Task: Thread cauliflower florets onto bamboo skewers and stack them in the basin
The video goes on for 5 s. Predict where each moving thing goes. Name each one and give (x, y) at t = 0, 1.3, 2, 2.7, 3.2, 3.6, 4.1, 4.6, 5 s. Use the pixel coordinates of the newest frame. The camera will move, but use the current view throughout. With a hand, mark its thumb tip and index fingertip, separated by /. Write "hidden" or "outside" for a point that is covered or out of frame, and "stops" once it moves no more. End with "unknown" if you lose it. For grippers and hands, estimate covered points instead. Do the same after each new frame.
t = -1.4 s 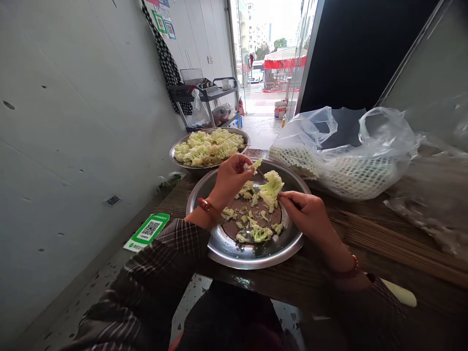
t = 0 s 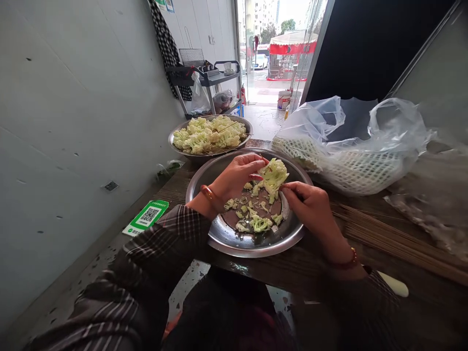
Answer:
bamboo skewer with cauliflower: (274, 178) (288, 166) (287, 167) (283, 170) (275, 176) (270, 182) stops
broad cauliflower floret: (260, 223) (266, 225) (260, 165) (256, 167) (254, 160) (255, 154) (258, 156) (258, 154) (256, 153)
left hand: (270, 163)/(269, 167) (262, 224)/(275, 227) (258, 166)/(261, 158) (257, 163)/(257, 163) (253, 156)/(248, 155) (249, 153)/(245, 154) (256, 157)/(247, 158) stops
right hand: (284, 191)/(278, 194) (293, 180)/(287, 185) (294, 181)/(287, 184) (289, 183)/(284, 187) (285, 189)/(278, 193) (279, 194)/(275, 200) stops

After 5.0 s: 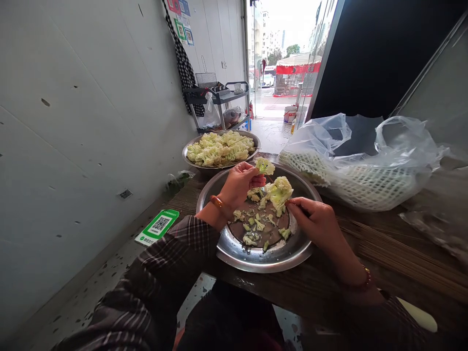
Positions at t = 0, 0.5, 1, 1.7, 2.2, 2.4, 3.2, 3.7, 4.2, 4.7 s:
bamboo skewer with cauliflower: (279, 193) (281, 193) (282, 193) (281, 187) (279, 184) (280, 184) (293, 168) (292, 169) (287, 176) (278, 177)
broad cauliflower floret: (265, 167) (268, 169) (273, 171) (276, 172) (273, 170) (276, 171) hidden hidden hidden hidden
left hand: (263, 168)/(254, 171) (266, 172)/(259, 174) (269, 176)/(263, 178) (277, 173)/(279, 180) (277, 172)/(274, 180) (279, 174)/(276, 182) (302, 177)/(298, 171) (305, 183)/(295, 174) (298, 184)/(289, 177) (284, 170)/(267, 161)
right hand: (289, 205)/(284, 210) (289, 205)/(285, 211) (290, 205)/(287, 212) (290, 203)/(285, 207) (291, 202)/(282, 203) (291, 202)/(284, 207) (298, 190)/(288, 193) (298, 193)/(290, 200) (297, 200)/(290, 207) (290, 204)/(282, 207)

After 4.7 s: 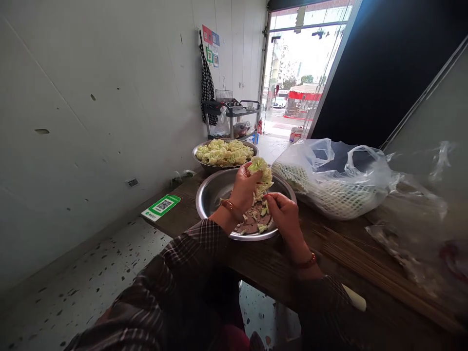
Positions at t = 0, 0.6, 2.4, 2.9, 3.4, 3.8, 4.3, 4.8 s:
bamboo skewer with cauliflower: (262, 175) (266, 176) hidden (282, 177) (281, 177) (268, 183) (264, 188) (263, 189)
slender cauliflower floret: hidden hidden hidden hidden (268, 187) (250, 169) (252, 166) (249, 165)
left hand: (265, 170)/(255, 164) (274, 175)/(265, 168) (253, 192)/(255, 190) (266, 197)/(270, 197) (266, 187)/(266, 186) (254, 166)/(251, 166) (254, 167)/(255, 164) (249, 169)/(247, 162)

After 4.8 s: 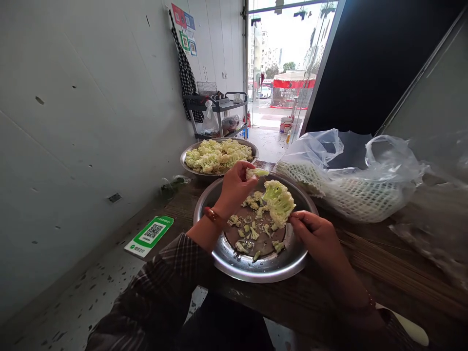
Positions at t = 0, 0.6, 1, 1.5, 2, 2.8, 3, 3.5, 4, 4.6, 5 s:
bamboo skewer with cauliflower: (279, 202) (278, 203) (281, 202) (285, 199) (280, 202) (286, 198) (291, 194) (288, 196) (289, 195) (289, 197) (294, 194)
slender cauliflower floret: (257, 174) (263, 176) (266, 177) (275, 183) (272, 185) hidden hidden hidden hidden hidden hidden
left hand: (259, 179)/(255, 170) (260, 182)/(259, 179) (262, 185)/(263, 182) (273, 192)/(272, 188) (275, 179)/(275, 183) (271, 175)/(272, 184) (265, 199)/(264, 200) (253, 234)/(262, 234) (260, 208)/(259, 209) (233, 220)/(235, 217) (255, 196)/(263, 187)
right hand: (289, 219)/(286, 225) (290, 219)/(289, 231) (292, 218)/(290, 231) (294, 217)/(293, 229) (291, 218)/(288, 226) (297, 216)/(294, 224) (299, 214)/(297, 222) (298, 216)/(295, 223) (298, 215)/(294, 221) (297, 215)/(294, 221) (302, 212)/(297, 219)

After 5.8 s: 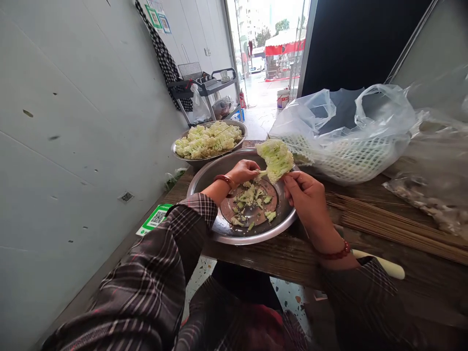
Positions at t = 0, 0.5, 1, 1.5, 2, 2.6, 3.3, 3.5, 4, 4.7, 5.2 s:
bamboo skewer with cauliflower: (276, 159) (277, 158) (270, 163) (258, 176) (261, 175) (267, 167) (258, 178) stops
thin-stemmed cauliflower floret: (262, 174) (252, 164) (246, 162) (242, 155) (243, 152) (237, 147) (239, 149) (241, 148) (241, 146) (245, 148) (241, 148)
left hand: (262, 176)/(259, 175) (255, 160)/(255, 158) (245, 156)/(244, 158) (238, 152)/(236, 154) (238, 154)/(235, 154) (233, 149)/(229, 152) (236, 151)/(232, 152) (237, 151)/(234, 151) (238, 151)/(234, 151) (240, 153)/(237, 155) (236, 152)/(233, 154)
right hand: (283, 177)/(281, 184) (283, 175)/(281, 183) (277, 179)/(278, 189) (270, 190)/(272, 199) (272, 189)/(272, 196) (278, 185)/(280, 194) (271, 191)/(271, 198) stops

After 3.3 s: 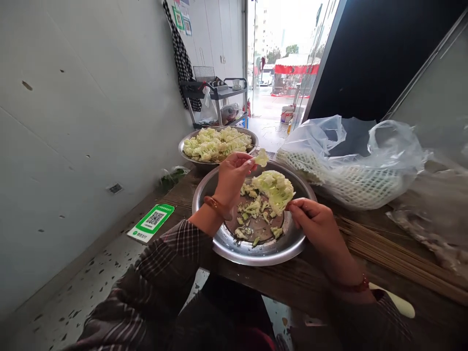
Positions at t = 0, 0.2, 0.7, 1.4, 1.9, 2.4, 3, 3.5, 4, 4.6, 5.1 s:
bamboo skewer with cauliflower: (275, 190) (276, 187) (276, 187) (278, 188) (275, 187) (276, 189) (274, 189) (276, 189) (282, 181) (269, 179) (274, 182)
thin-stemmed cauliflower floret: (260, 158) (263, 157) (263, 156) (268, 159) (264, 158) (266, 158) (265, 160) (267, 163) (277, 160) (261, 159) (269, 163)
left hand: (257, 159)/(252, 160) (258, 160)/(254, 160) (259, 160)/(255, 160) (263, 163)/(258, 164) (259, 161)/(254, 162) (260, 163)/(255, 165) (259, 163)/(256, 164) (262, 166)/(258, 166) (262, 158)/(263, 161) (260, 155)/(265, 163) (271, 162)/(271, 169)
right hand: (289, 206)/(286, 214) (289, 205)/(285, 212) (288, 205)/(285, 214) (288, 205)/(285, 212) (288, 206)/(284, 212) (288, 205)/(283, 212) (287, 207)/(283, 213) (288, 207)/(284, 213) (293, 202)/(291, 212) (283, 205)/(277, 207) (287, 207)/(279, 205)

